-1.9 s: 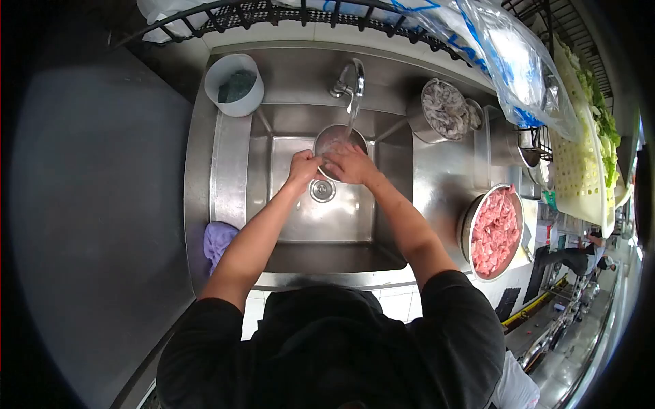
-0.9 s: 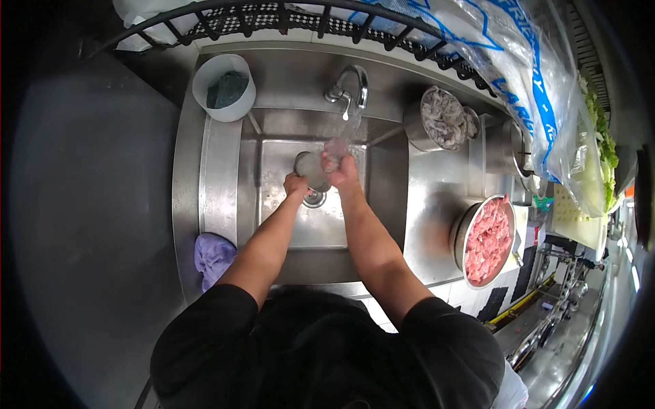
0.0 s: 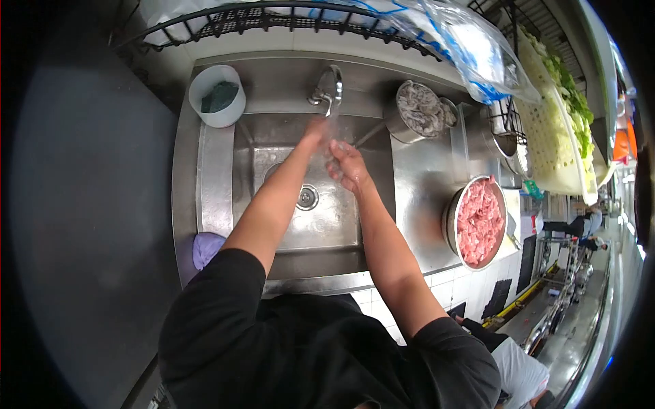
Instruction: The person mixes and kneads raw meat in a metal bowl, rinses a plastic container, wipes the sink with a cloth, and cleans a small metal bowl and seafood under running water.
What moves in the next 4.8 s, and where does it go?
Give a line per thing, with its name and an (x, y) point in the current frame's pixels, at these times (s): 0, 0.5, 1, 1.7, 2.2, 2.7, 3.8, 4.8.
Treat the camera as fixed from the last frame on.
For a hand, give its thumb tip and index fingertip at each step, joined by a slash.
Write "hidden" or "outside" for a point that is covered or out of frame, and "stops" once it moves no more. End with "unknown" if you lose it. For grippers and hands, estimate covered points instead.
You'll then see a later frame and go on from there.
small metal bowl: (276, 176) (276, 176) (276, 176) (276, 176) (276, 176) (276, 176) (276, 176) (309, 162)
small handful of seafood: (335, 164) (369, 218) (349, 228) (290, 298) (219, 328) (162, 256) hidden hidden
gray refrigerator door: hidden (149, 401) (149, 401) outside (139, 398) (153, 368) (143, 403) (143, 403)
left hand: (329, 116)/(330, 120) (312, 182)/(309, 168) (211, 336)/(210, 330) outside outside outside (240, 344)/(236, 342) (305, 172)/(306, 170)
right hand: (333, 145)/(331, 145) (369, 192)/(362, 197) (336, 218)/(340, 221) (280, 287)/(275, 291) (212, 321)/(212, 323) (166, 254)/(165, 252) (346, 215)/(340, 211) (315, 169)/(329, 152)

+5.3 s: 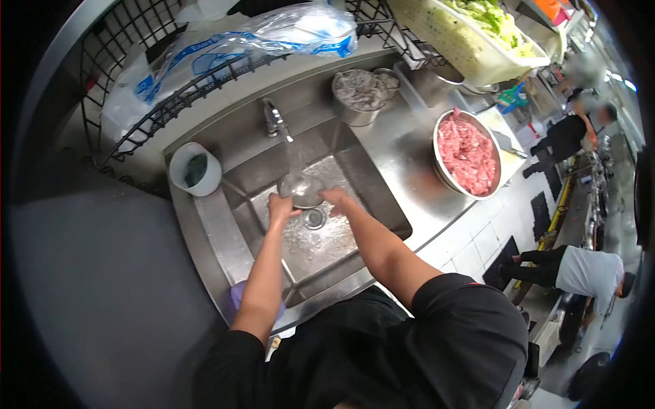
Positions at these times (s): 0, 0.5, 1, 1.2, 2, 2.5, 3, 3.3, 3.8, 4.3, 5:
small metal bowl: (301, 189) (300, 162) (334, 173) (303, 189) (410, 112) stops
pile of gray raw seafood: (360, 89) (360, 89) (360, 89) (360, 89) (360, 89) (350, 91) (355, 89) (353, 96) stops
left hand: (289, 196)/(283, 194) (291, 163)/(292, 153) (300, 151)/(295, 150) (302, 129)/(295, 134) (327, 247)/(326, 248) (314, 281)/(312, 282) (322, 281)/(319, 283) (317, 282)/(315, 284) (313, 282)/(312, 284) (323, 262)/(320, 263) (331, 107)/(332, 101)
right hand: (317, 192)/(327, 193) (326, 177)/(324, 154) (346, 190)/(354, 173) (317, 195)/(319, 190) (375, 136)/(371, 139) (350, 101)/(350, 92) (351, 102)/(349, 96) (355, 99)/(349, 88) (358, 97)/(345, 79) (358, 86)/(352, 80) (363, 99)/(347, 85)

